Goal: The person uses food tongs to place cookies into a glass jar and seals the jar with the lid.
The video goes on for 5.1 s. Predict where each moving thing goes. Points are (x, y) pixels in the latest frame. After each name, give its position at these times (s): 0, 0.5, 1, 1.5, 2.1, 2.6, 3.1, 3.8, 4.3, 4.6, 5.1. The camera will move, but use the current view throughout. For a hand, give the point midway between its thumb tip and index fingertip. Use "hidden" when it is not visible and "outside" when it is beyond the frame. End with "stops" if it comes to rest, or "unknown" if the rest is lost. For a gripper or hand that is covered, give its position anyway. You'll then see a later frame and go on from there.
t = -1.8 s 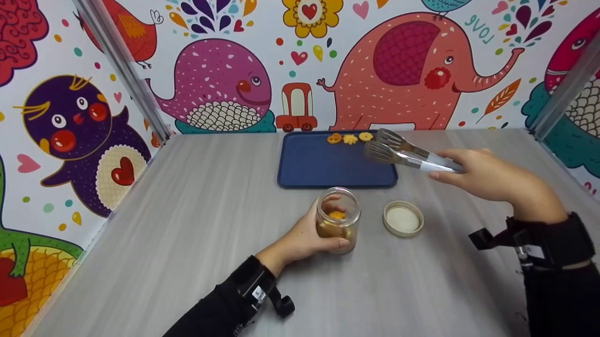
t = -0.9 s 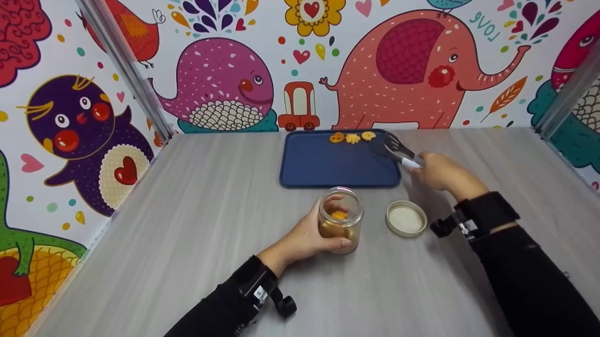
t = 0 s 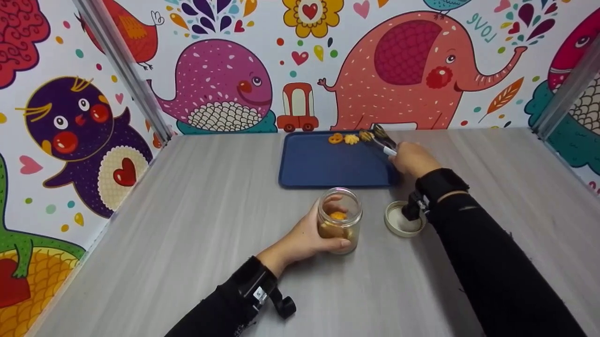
metal food tongs: (388, 148) (388, 147) (388, 147) (394, 148) (403, 149) (402, 153) (411, 150) (401, 192) (397, 199) stops
round yellow cookie: (367, 137) (367, 137) (368, 136) (371, 138) (375, 137) (368, 141) (370, 138) (348, 190) (344, 197) (344, 198) (342, 214)
right hand: (394, 163) (394, 161) (394, 161) (401, 162) (411, 164) (414, 168) (425, 167) (413, 202) (408, 213) stops

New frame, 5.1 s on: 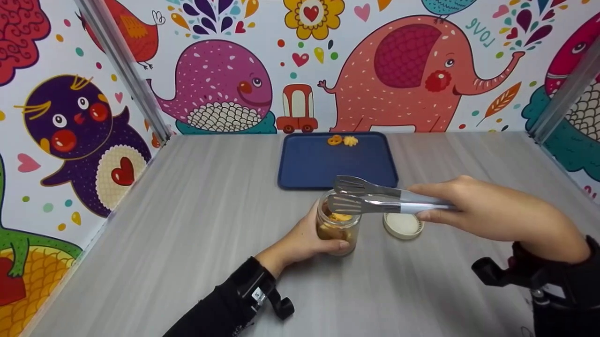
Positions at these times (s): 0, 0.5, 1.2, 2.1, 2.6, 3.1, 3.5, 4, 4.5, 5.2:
metal food tongs: (396, 200) (397, 194) (407, 170) (377, 156) (369, 150) (372, 149) (376, 151) (384, 155) (391, 155) (395, 155)
flower-shaped swirl cookie: (351, 140) (351, 140) (351, 140) (351, 140) (351, 140) (353, 141) (357, 143) stops
right hand: (407, 213) (409, 206) (419, 181) (385, 172) (377, 165) (380, 165) (385, 168) (392, 169) (400, 168) (409, 170)

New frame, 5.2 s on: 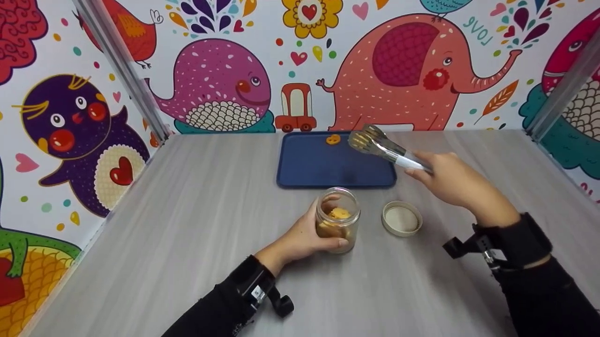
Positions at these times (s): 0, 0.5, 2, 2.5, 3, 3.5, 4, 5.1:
metal food tongs: (394, 154) (403, 156) (398, 200) (398, 199) (395, 197) (398, 187) (407, 163) (359, 152)
flower-shaped swirl cookie: (360, 140) (357, 140) (345, 195) (344, 194) (340, 212) stops
right hand: (408, 168) (415, 173) (411, 213) (411, 213) (409, 211) (412, 200) (419, 178) (368, 165)

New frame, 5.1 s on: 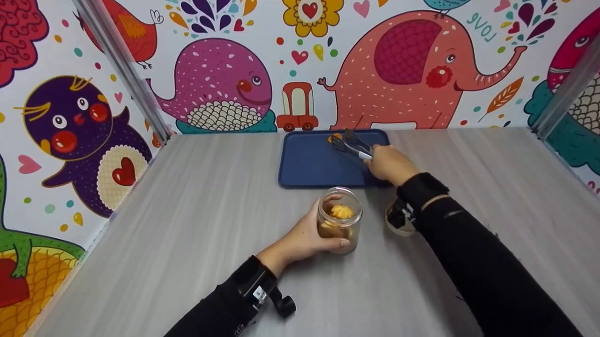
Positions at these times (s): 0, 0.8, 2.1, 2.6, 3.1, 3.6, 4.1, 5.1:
metal food tongs: (361, 151) (355, 146) (380, 161) (391, 154) (403, 148) (407, 182) (402, 194) (401, 198)
orange pretzel-shaped cookie: (334, 139) (336, 136) (354, 153) (356, 143) (353, 134) (343, 180) (341, 191) (341, 194)
right hand: (370, 164) (362, 158) (389, 168) (404, 167) (415, 165) (420, 193) (413, 205) (412, 210)

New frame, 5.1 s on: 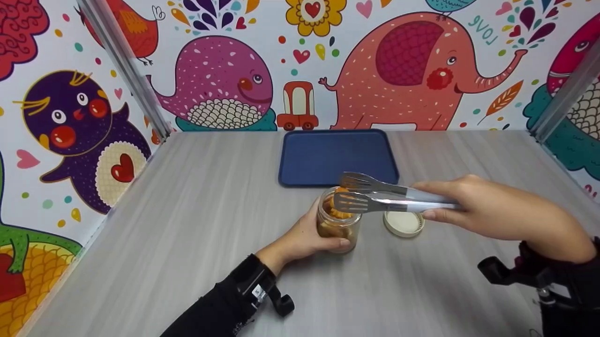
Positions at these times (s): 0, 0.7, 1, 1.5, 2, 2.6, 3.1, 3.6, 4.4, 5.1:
metal food tongs: (401, 198) (400, 195) (412, 172) (444, 146) (451, 160) (451, 169) (452, 173) stops
orange pretzel-shaped cookie: (341, 194) (331, 209) stops
right hand: (412, 210) (411, 207) (424, 187) (455, 159) (463, 173) (463, 181) (463, 185) (462, 184) (405, 222) (399, 217)

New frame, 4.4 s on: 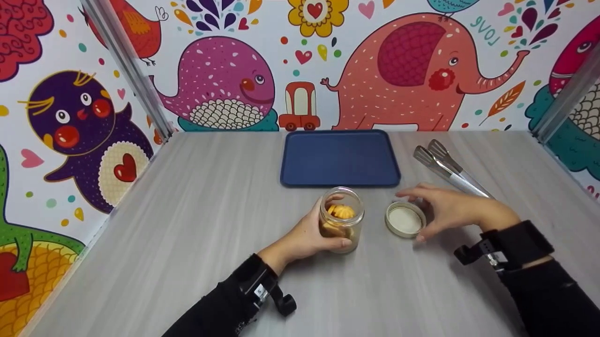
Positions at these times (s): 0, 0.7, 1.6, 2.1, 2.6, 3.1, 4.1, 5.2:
cream jar lid: (406, 219) (404, 210) (388, 204) (389, 203) (388, 201) (385, 197) (350, 193) (340, 202)
right hand: (406, 222) (400, 218) (382, 210) (381, 210) (381, 209) (374, 204) (339, 200) (328, 209)

